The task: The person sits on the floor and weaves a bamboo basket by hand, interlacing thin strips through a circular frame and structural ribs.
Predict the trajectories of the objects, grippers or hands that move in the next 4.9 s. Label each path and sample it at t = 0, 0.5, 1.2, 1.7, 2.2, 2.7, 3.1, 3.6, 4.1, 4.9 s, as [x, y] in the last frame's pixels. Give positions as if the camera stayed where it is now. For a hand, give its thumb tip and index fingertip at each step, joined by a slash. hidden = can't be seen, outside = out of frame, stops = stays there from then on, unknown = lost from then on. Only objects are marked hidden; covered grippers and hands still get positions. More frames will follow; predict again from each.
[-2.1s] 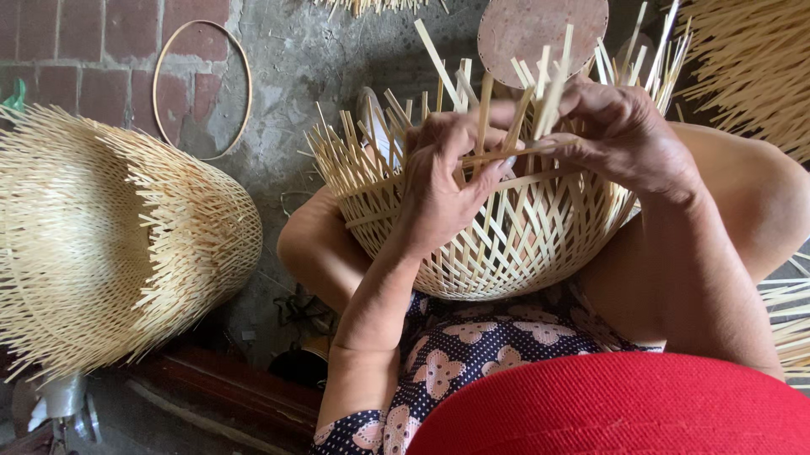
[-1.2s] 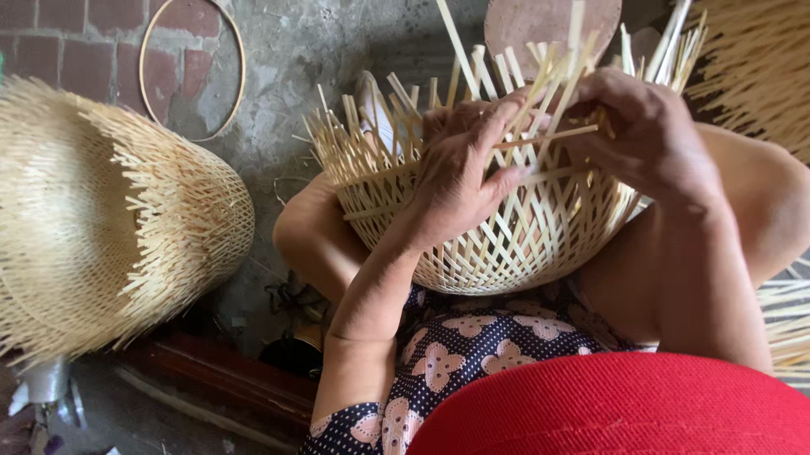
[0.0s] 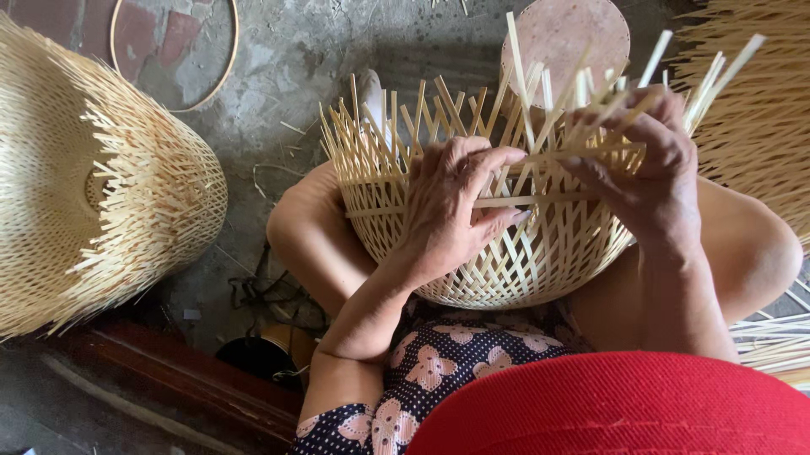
thin bamboo weaving strip: [570, 153] [564, 150] [573, 158] [566, 161] [568, 170] [569, 163] [564, 165] [544, 171] [552, 164] [550, 166]
left hand: [519, 217]/[512, 152] [523, 216]/[513, 152] [517, 198]/[516, 158] [515, 199]/[514, 158] [514, 203]/[510, 162] [514, 204]/[512, 161] [518, 202]/[514, 161] [485, 193]/[476, 159] [523, 292]/[493, 204] [544, 234]/[556, 222]
right hand: [565, 169]/[586, 134] [649, 174]/[676, 154] [604, 166]/[608, 145] [575, 148]/[594, 129] [554, 165]/[559, 155] [601, 189]/[605, 187] [614, 150]/[617, 149] [609, 163]/[617, 163] [614, 158]/[618, 168] [600, 157]/[617, 160]

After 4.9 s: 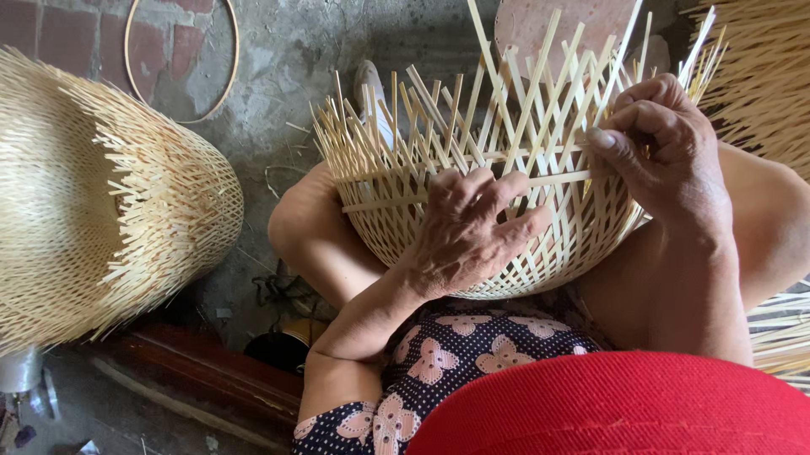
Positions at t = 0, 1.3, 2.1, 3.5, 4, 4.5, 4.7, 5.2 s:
left hand: [535, 221]/[544, 209] [528, 175]/[539, 184] [489, 158]/[492, 152] [526, 140]/[510, 134] [499, 136]/[492, 126] [519, 129]/[501, 127] [546, 150]/[514, 132] [521, 129]/[494, 137]
right hand: [588, 138]/[608, 139] [589, 144]/[608, 148] [594, 143]/[614, 146] [589, 145]/[608, 147] [588, 145]/[604, 148] [584, 147]/[593, 148] stops

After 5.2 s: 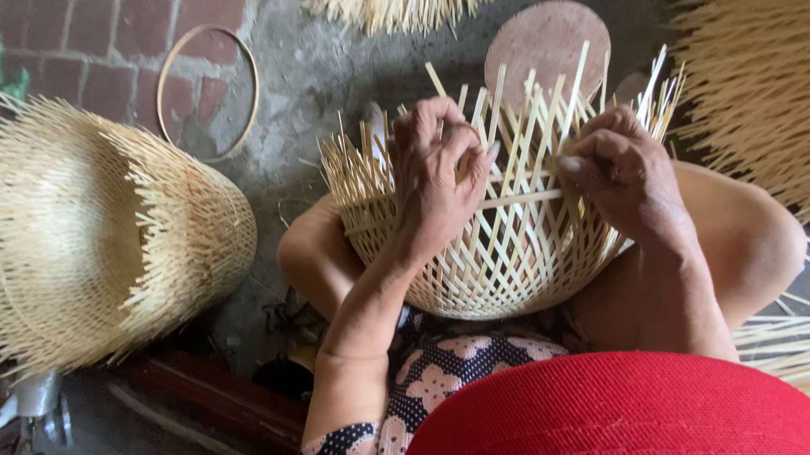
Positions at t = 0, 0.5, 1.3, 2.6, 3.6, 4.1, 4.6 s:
partly woven bamboo basket: [491, 220] [485, 222] [474, 218] [479, 218] [484, 222] stops
left hand: [497, 152]/[472, 160] [500, 261]/[484, 215] [456, 155]/[446, 140] [479, 146]/[470, 141] [495, 139]/[488, 132] [516, 146]/[490, 104] [519, 197]/[484, 131]

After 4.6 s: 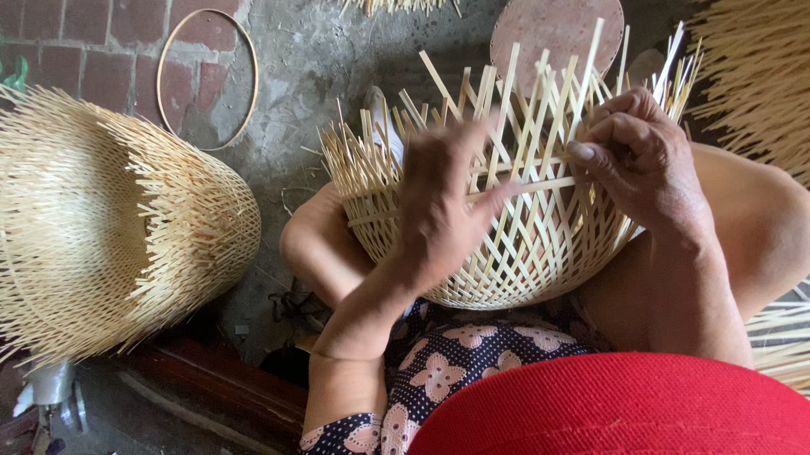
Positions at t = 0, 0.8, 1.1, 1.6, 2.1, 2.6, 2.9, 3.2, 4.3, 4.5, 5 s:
partly woven bamboo basket: [494, 209] [475, 205] [477, 203] [463, 202] [462, 210] [464, 215] [453, 220] [455, 224] [466, 215] [460, 221] [471, 220]
thin bamboo weaving strip: [525, 164] [524, 160] [525, 158] [520, 151] [521, 162] [509, 170] [504, 164] [506, 169] [524, 170] [524, 170] [511, 173]
left hand: [526, 186]/[492, 117] [480, 270]/[442, 224] [492, 269]/[480, 234] [494, 230]/[487, 186] [505, 204]/[489, 157] [504, 208]/[493, 172] [501, 213]/[489, 171] [498, 217]/[493, 185] [502, 215]/[487, 179] [505, 217]/[485, 176] [469, 202]/[424, 165]
right hand: [570, 150]/[587, 153] [578, 146]/[594, 156] [584, 142]/[600, 153] [589, 148]/[593, 160] [551, 156]/[573, 151] [524, 143]/[528, 136] [517, 160]/[516, 145] [514, 161]/[516, 143] [594, 131]/[620, 106] [566, 174]/[578, 163] [565, 170]/[587, 174]

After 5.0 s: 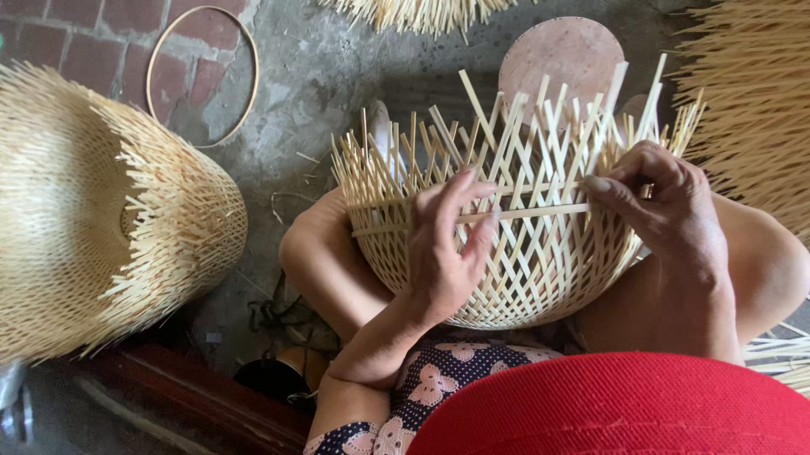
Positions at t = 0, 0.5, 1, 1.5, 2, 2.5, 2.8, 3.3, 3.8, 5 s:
partly woven bamboo basket: [500, 230] [502, 229] [502, 228] [529, 218] [535, 212] [535, 211] [535, 214] [524, 207] stops
thin bamboo weaving strip: [538, 187] [535, 188] [531, 186] [563, 181] [570, 178] [561, 175] [558, 176] [549, 167] hidden [549, 158]
left hand: [499, 212]/[464, 172] [490, 225]/[465, 184] [502, 219]/[487, 184] [505, 219]/[497, 209] [504, 214]/[496, 206] [498, 209]/[490, 202] [495, 209]/[487, 203] [490, 200]/[479, 194] [500, 203]/[495, 193] [463, 190]/[454, 186]
right hand: [593, 187]/[614, 191] [592, 188]/[616, 197] [583, 182]/[606, 189] [661, 215]/[670, 225] [581, 257]/[593, 262] [557, 287]/[576, 287] [560, 284]/[575, 285] [563, 287]/[578, 284] [569, 288]/[584, 285] [563, 281]/[568, 274]

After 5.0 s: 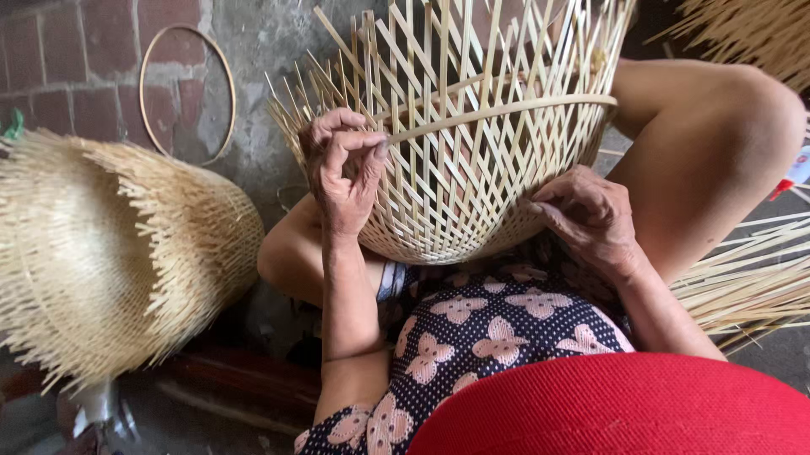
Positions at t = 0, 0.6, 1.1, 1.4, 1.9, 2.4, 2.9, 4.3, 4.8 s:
partly woven bamboo basket: [466, 142] [456, 146] [465, 152] [471, 165] [449, 160] [490, 161] [499, 138] [488, 97] [494, 91]
thin bamboo weaving strip: [471, 82] [449, 99] [479, 101] [483, 134] hidden hidden hidden hidden hidden
left hand: [390, 142]/[380, 140] [391, 148]/[382, 142] [390, 152]/[381, 149] [357, 164]/[327, 136] [308, 144]/[338, 129] [320, 144]/[341, 130] [331, 141]/[317, 117] [510, 160]/[490, 167] [514, 159]/[497, 165]
right hand: [536, 208]/[540, 200] [528, 203]/[534, 150] [660, 77]/[648, 66] [652, 50]/[608, 47] [599, 65]/[585, 51] [669, 56]/[643, 48] [696, 40]/[670, 33] [543, 171]/[550, 166] [544, 171]/[556, 163]

